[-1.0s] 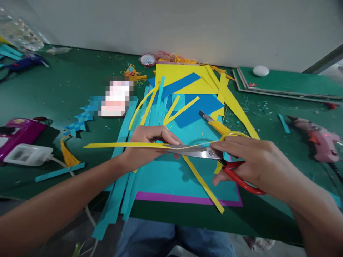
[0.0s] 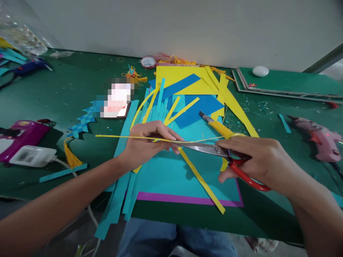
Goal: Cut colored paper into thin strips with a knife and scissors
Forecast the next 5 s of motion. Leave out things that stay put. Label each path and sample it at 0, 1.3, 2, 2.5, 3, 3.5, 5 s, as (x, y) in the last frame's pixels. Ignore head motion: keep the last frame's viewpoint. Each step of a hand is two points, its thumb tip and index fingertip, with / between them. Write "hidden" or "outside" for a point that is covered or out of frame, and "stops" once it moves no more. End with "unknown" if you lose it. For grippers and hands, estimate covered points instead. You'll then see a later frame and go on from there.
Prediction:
long yellow paper strip: (170, 141) (174, 143) (183, 142) (183, 142) (185, 141) (189, 150) (180, 143)
right hand: (218, 174)/(217, 151) (213, 180)/(213, 155) (222, 178)/(216, 148) (220, 178)/(216, 152) (222, 174)/(219, 147) (217, 181)/(210, 153) (216, 179)/(214, 153)

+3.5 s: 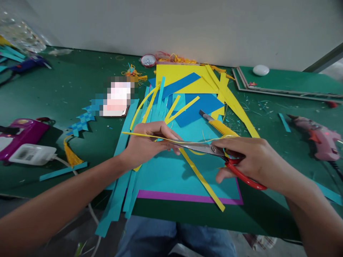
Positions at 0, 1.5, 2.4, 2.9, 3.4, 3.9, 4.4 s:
red and yellow handled scissors: (217, 151) (218, 149) (217, 151) (223, 147) (219, 150) (224, 147) (218, 150)
long yellow paper strip: (189, 148) (180, 141) (178, 143) (178, 136) (199, 156) (205, 154) (206, 160)
right hand: (216, 180)/(210, 151) (216, 177)/(213, 151) (216, 177)/(215, 152) (223, 171)/(221, 145) (218, 175)/(216, 149) (222, 173)/(219, 147) (218, 175)/(214, 150)

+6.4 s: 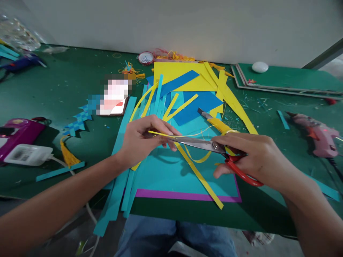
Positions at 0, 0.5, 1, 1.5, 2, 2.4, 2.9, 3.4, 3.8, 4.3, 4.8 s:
long yellow paper strip: (205, 159) (204, 162) (203, 162) (202, 164) (203, 163) (204, 165) (206, 159) (205, 164) (207, 166) (213, 162) (232, 130)
left hand: (174, 140)/(171, 137) (174, 141)/(171, 138) (178, 149)/(177, 146) (178, 148)/(177, 145) (177, 145)/(175, 142) (178, 148)/(175, 144) (179, 146)/(179, 140) (177, 144)/(178, 142) (179, 147)/(177, 146) (183, 149)/(177, 149) (182, 146)/(176, 147)
right hand: (214, 175)/(213, 147) (215, 175)/(213, 149) (216, 176)/(214, 150) (212, 177)/(212, 153) (216, 172)/(214, 145) (214, 172)/(213, 147) (218, 169)/(217, 146) (217, 172)/(215, 146) (220, 174)/(216, 147) (215, 173)/(214, 151) (215, 166)/(217, 144)

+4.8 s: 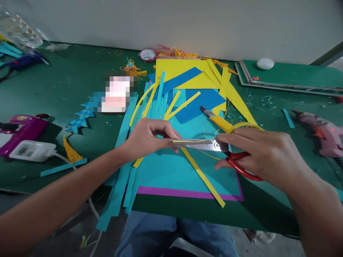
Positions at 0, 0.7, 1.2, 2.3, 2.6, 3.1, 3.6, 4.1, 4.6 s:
red and yellow handled scissors: (220, 146) (237, 126) (248, 138) (258, 115) (241, 118) (279, 99) (257, 102) (249, 100) (249, 100)
long yellow paper strip: (236, 127) (233, 160) (233, 165) (174, 103) (162, 143) (171, 169) (148, 162) (123, 168) (102, 173)
left hand: (184, 144)/(177, 144) (183, 144)/(175, 142) (178, 132)/(171, 128) (136, 79)/(136, 84) (145, 86)/(146, 92) (168, 118)/(161, 127) (155, 95)/(155, 111) (142, 85)/(149, 93) (140, 82)/(146, 91)
right hand: (217, 164)/(219, 142) (226, 149)/(224, 129) (217, 158)/(216, 142) (227, 138)/(224, 127) (222, 133)/(227, 116) (263, 117)/(277, 94) (253, 113)/(259, 101) (224, 119)/(219, 111) (230, 203)/(222, 174)

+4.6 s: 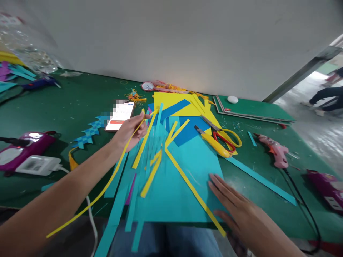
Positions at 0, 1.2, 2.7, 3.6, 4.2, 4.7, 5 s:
long yellow paper strip: (110, 183) (127, 186) (183, 153) (193, 146) (183, 160) (183, 163) (184, 152)
turquoise paper sheet: (180, 178) (184, 167) stops
left hand: (146, 112)/(150, 118) (169, 143)/(169, 151) (174, 153)/(184, 146) (185, 165)/(183, 169) (186, 154)/(181, 157) (187, 155)/(181, 160) (178, 146)/(183, 158)

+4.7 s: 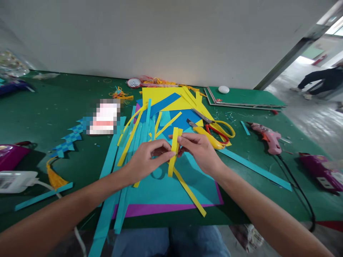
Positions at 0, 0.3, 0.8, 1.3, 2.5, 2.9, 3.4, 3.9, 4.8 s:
long yellow paper strip: (172, 163) (173, 150) (185, 128) (169, 158) (165, 170) (168, 172) (172, 164) (177, 141) (181, 149)
narrow yellow paper strip: (183, 183) (183, 183) (183, 183) (183, 183) (183, 183) (183, 183) (183, 183) (179, 157) (193, 168)
left hand: (176, 153)/(171, 159) (165, 145)/(172, 157) (157, 130)/(167, 129) (161, 132)/(164, 129) (177, 153)/(179, 165) (173, 146)/(169, 140) (175, 153)/(173, 156) (168, 151)/(168, 149) (165, 151)/(165, 149)
right hand: (176, 138)/(172, 145) (197, 120)/(194, 122) (214, 113)/(208, 108) (182, 155)/(175, 155) (176, 146)/(180, 152) (178, 146)/(180, 149) (174, 152)/(176, 154) (177, 148)/(177, 153) (225, 121)/(227, 126)

